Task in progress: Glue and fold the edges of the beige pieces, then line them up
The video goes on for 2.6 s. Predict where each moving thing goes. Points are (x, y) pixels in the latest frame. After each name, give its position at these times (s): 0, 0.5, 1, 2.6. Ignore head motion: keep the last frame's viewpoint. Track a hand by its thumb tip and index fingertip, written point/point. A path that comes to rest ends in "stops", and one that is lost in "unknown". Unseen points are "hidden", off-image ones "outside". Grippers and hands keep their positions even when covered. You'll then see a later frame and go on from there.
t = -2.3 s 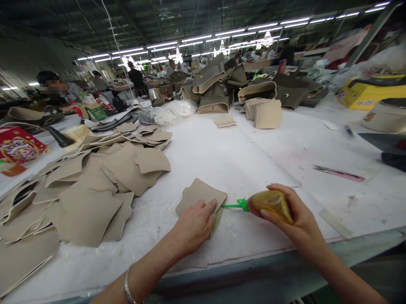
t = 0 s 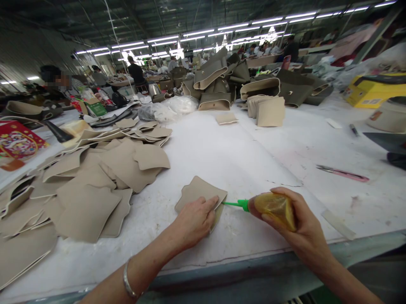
glue bottle with green nozzle: (271, 209) (269, 219) (270, 229) hidden
beige leather piece: (200, 198) (200, 197) (200, 198) (228, 117)
left hand: (212, 209)/(219, 198) (212, 209)/(218, 197) (212, 210)/(217, 197) (217, 116)/(217, 119)
right hand: (266, 209)/(272, 191) (263, 219)/(267, 200) (264, 226)/(268, 206) unknown

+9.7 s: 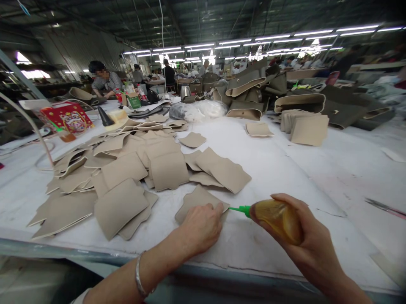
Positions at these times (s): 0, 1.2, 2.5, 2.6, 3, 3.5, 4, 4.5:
glue bottle with green nozzle: (275, 219) (279, 219) (274, 244) (270, 255) (273, 251) (276, 248) (275, 239) (275, 233)
right hand: (265, 221)/(272, 200) (272, 219)/(280, 202) (267, 245)/(272, 225) (267, 248)/(271, 226) (269, 249)/(273, 227) (268, 251)/(274, 229) (270, 237)/(276, 218) (270, 230)/(277, 211)

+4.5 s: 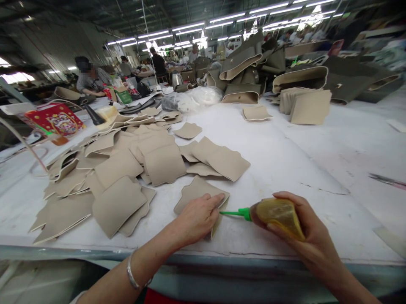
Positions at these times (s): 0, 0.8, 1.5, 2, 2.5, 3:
glue bottle with green nozzle: (275, 217) (280, 211) (279, 222) (280, 219) (279, 218) (290, 214)
right hand: (270, 214)/(277, 195) (274, 211)/(284, 193) (272, 222)/(277, 204) (273, 220)/(280, 200) (272, 214)/(281, 196) (288, 211)/(283, 198)

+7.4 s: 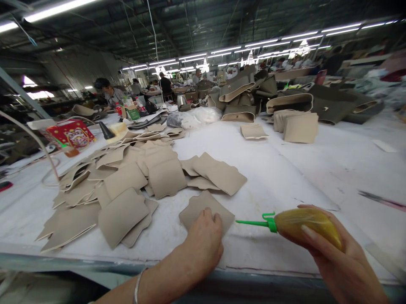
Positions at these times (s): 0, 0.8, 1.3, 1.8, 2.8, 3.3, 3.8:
glue bottle with green nozzle: (306, 228) (288, 221) (277, 217) (274, 215) (274, 218) (273, 226) (274, 239)
left hand: (214, 241)/(219, 227) (213, 227)/(217, 225) (217, 212)/(225, 210) (219, 216)/(224, 215) (221, 217)/(229, 209) (219, 218)/(226, 206) (220, 218)/(226, 206)

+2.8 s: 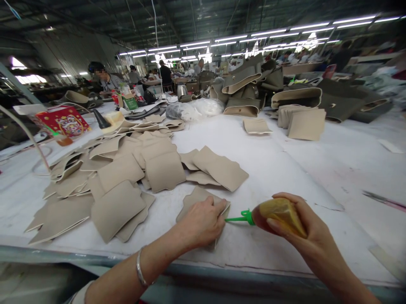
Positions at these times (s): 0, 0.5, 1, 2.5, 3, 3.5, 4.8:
glue bottle with green nozzle: (278, 217) (276, 225) (278, 239) (276, 228) (277, 222) (281, 227) (277, 241)
right hand: (269, 213)/(276, 198) (269, 223)/(274, 207) (272, 235)/(274, 218) (271, 225)/(275, 207) (270, 219)/(275, 203) (275, 221)/(278, 208) (271, 236)/(274, 219)

